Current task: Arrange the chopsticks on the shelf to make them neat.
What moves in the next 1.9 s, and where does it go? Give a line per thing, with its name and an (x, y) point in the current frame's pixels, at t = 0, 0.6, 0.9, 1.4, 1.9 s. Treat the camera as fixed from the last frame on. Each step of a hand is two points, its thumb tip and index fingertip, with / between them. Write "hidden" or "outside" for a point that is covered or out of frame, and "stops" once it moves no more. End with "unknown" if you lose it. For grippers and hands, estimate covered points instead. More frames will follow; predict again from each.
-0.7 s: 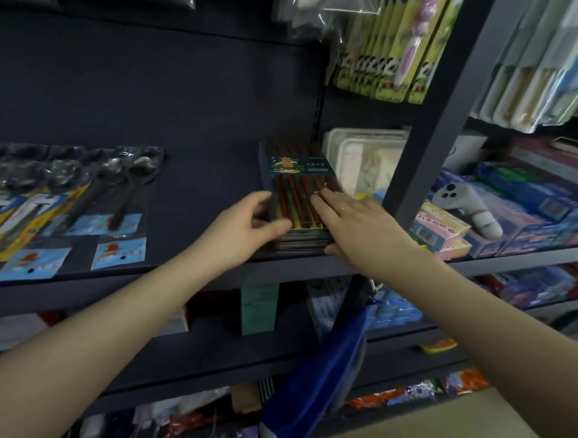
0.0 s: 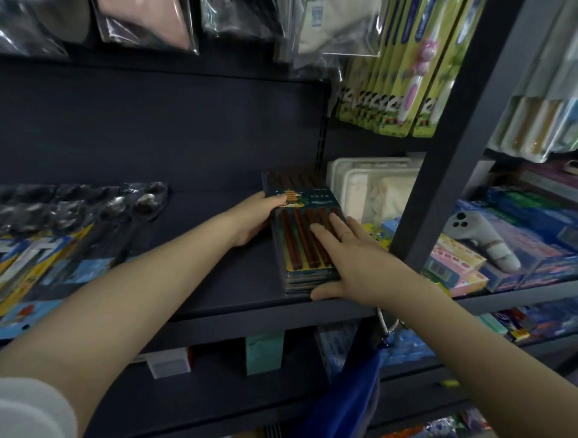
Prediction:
left hand: (291, 195)/(290, 199) (322, 252)/(298, 212) (316, 284)/(299, 222) (313, 281)/(294, 230) (302, 273)/(283, 234)
right hand: (306, 295)/(307, 220) (360, 278)/(340, 254) (362, 301)/(347, 265) (325, 271)/(308, 240) (304, 258)/(308, 239)

